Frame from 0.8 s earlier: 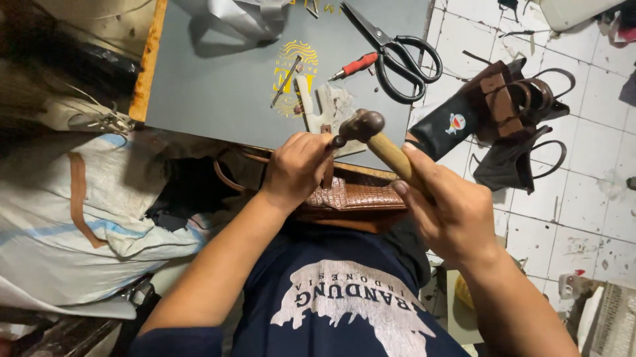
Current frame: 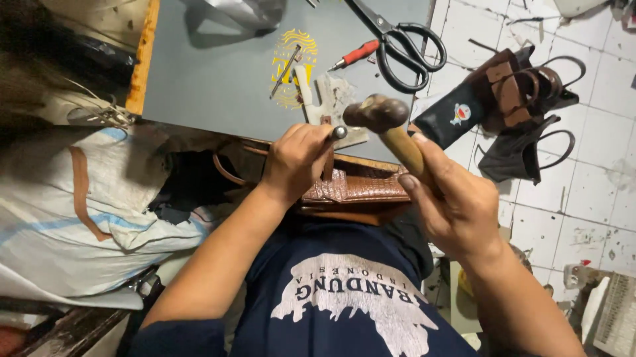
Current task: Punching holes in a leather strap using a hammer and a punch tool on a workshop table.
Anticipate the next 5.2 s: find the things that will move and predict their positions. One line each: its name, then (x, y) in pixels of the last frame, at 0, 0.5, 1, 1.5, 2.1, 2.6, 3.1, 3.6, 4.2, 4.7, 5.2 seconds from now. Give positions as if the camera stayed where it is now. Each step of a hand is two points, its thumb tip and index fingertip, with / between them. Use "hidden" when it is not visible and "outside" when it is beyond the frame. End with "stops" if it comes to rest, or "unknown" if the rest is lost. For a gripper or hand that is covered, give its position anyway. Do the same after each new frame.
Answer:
wooden-handled hammer: (399, 144) (383, 152) (425, 149) (399, 116) (389, 126) stops
metal hole punch: (334, 137) (329, 143) (330, 137) (326, 139) (315, 150) (314, 151) (315, 151) (325, 145) (377, 70) (335, 46) (333, 28)
left hand: (334, 141)/(335, 134) (334, 140)/(334, 131) (330, 138)/(332, 131) (334, 141)/(332, 131) (328, 144)/(325, 139) (327, 144)/(325, 138) (329, 144)/(328, 136) (331, 148)/(331, 134) (330, 146)/(322, 131) (331, 183)/(334, 175) (303, 181)/(313, 181)
right hand: (400, 180)/(406, 145) (414, 181)/(415, 153) (417, 180)/(433, 147) (410, 141)/(419, 120) (348, 146)/(338, 122) (336, 133)/(332, 120) (330, 145)/(340, 135) (347, 133)/(357, 125) (405, 85)/(402, 80) (363, 54)/(356, 51) (389, 221)/(393, 198)

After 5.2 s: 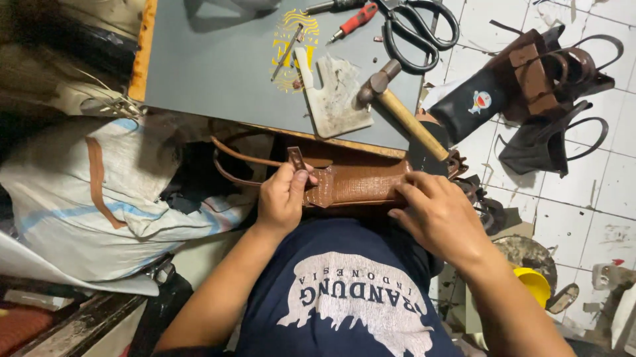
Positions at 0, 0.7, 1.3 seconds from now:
brown crocodile-pattern leather handbag: (346, 183) (320, 202) (331, 203)
left hand: (301, 169)/(311, 169) (253, 188)/(266, 187) (293, 212)/(296, 210)
right hand: (392, 209)/(396, 185) (349, 253)/(359, 220) (386, 255)/(375, 204)

